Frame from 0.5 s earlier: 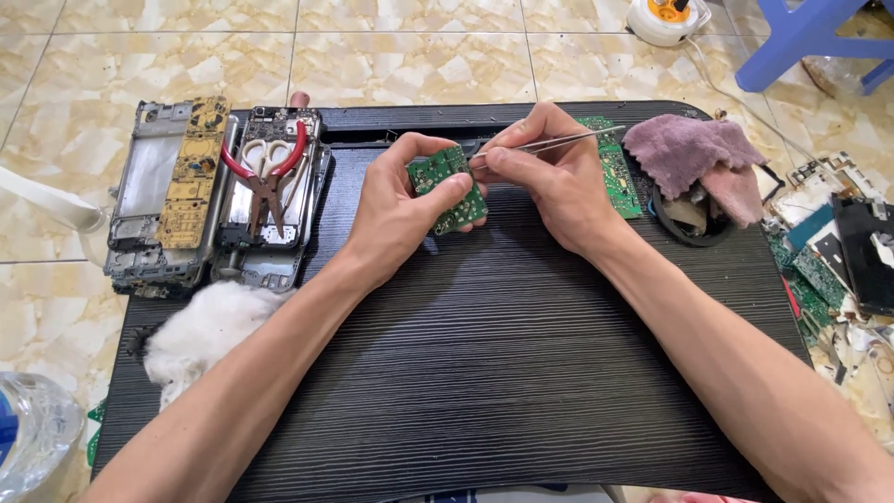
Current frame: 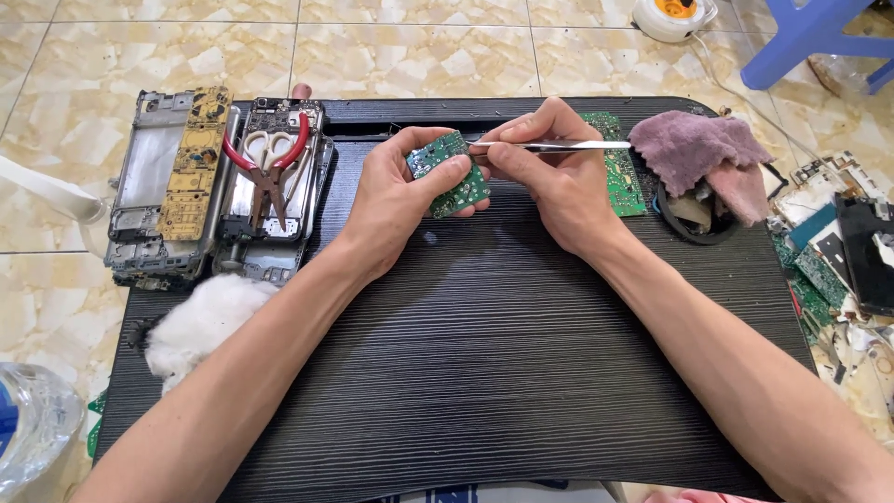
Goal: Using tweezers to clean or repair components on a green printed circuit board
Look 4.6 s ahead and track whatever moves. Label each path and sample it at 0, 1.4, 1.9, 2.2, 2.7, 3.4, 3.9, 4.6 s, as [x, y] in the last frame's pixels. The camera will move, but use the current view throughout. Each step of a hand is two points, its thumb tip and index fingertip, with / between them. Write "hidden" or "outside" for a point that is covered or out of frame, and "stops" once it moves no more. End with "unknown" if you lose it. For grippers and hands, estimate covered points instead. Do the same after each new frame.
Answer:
left hand: [469, 159]/[463, 134] [465, 164]/[453, 132] [469, 161]/[454, 131] [471, 162]/[453, 131] [470, 163]/[452, 130] [472, 163]/[454, 133] [472, 165]/[453, 135] [456, 163]/[440, 136]

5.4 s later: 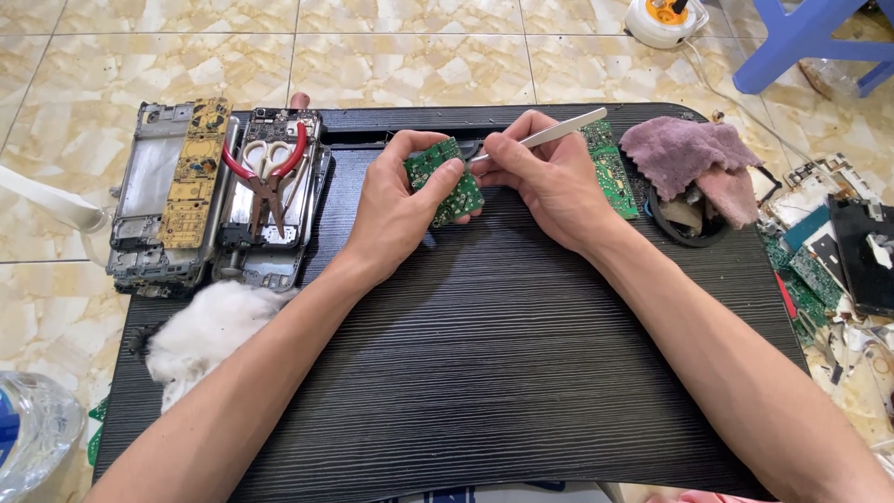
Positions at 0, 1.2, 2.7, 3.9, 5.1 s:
left hand: [454, 163]/[446, 140] [463, 185]/[438, 133] [458, 175]/[450, 132] [461, 174]/[453, 134] [468, 173]/[460, 139]

